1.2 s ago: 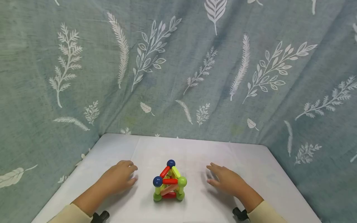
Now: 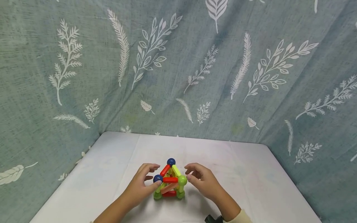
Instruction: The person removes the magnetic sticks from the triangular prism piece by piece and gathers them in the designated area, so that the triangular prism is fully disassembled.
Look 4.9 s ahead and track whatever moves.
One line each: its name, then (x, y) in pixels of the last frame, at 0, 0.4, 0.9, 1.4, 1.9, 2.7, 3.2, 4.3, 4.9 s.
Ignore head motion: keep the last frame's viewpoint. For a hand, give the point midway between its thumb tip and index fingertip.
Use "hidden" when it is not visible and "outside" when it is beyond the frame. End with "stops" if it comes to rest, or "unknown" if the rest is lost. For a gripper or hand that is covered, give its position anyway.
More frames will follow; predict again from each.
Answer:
green magnetic ball: (182, 180) (183, 181) (181, 179) (179, 175) (180, 175) (181, 175) (183, 174) (198, 171) (200, 164)
right hand: (178, 171) (173, 180) (171, 179) (170, 176) (171, 175) (172, 173) (173, 174) (189, 169) (191, 163)

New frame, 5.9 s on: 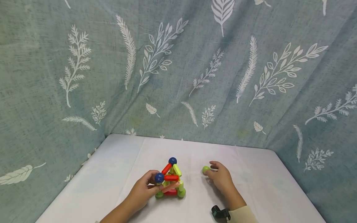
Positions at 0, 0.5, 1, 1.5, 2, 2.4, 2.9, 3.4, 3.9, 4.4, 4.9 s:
short red magnetic stick: (172, 178) (172, 178) (171, 177) (171, 178) (171, 177) (172, 177) (171, 178) (173, 180) (174, 177) (191, 170) (205, 165)
right hand: (199, 165) (177, 170) (169, 177) (167, 178) (166, 177) (165, 178) (165, 177) (166, 178) (168, 175) (185, 169) (200, 165)

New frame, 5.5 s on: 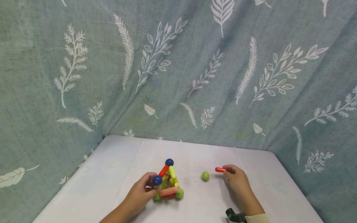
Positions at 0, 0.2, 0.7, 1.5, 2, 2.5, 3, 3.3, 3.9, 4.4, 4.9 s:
short red magnetic stick: (221, 170) (224, 172) (227, 175) stops
short lime magnetic stick: (172, 172) (172, 172) (172, 172) (172, 172) (172, 172) (172, 172) (173, 172) (172, 172) (181, 167) (181, 171) (183, 171)
right hand: (217, 169) (220, 172) (223, 175) (221, 168) (186, 173) (168, 177) (166, 176) (166, 173) (175, 166) (174, 169) (176, 170)

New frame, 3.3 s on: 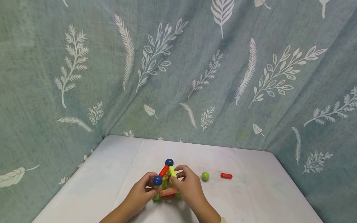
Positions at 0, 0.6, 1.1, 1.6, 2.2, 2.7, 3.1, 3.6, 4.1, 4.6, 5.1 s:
short lime magnetic stick: (172, 172) (181, 167) (181, 171) (183, 171) (195, 170) (217, 170) (227, 176) (229, 182) stops
right hand: (166, 173) (175, 166) (174, 170) (176, 170) (189, 170) (211, 169) (222, 175) (224, 181) (226, 182) (227, 181) (217, 174)

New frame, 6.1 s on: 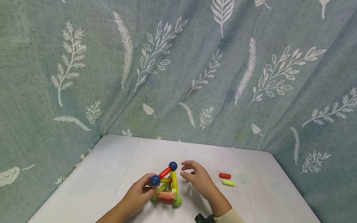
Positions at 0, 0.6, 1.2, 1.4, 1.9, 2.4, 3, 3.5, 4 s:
right hand: (174, 168) (165, 165) (164, 168) (165, 168) (165, 167) stops

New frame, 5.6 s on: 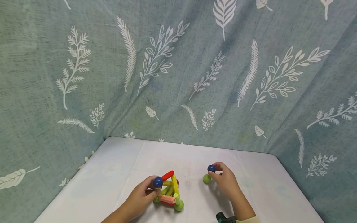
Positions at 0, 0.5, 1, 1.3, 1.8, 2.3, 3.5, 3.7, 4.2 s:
blue magnetic ball: (211, 169) (215, 175) (214, 178) stops
right hand: (203, 167) (208, 174) (207, 178) (206, 179) (206, 175) (188, 174) (163, 175) stops

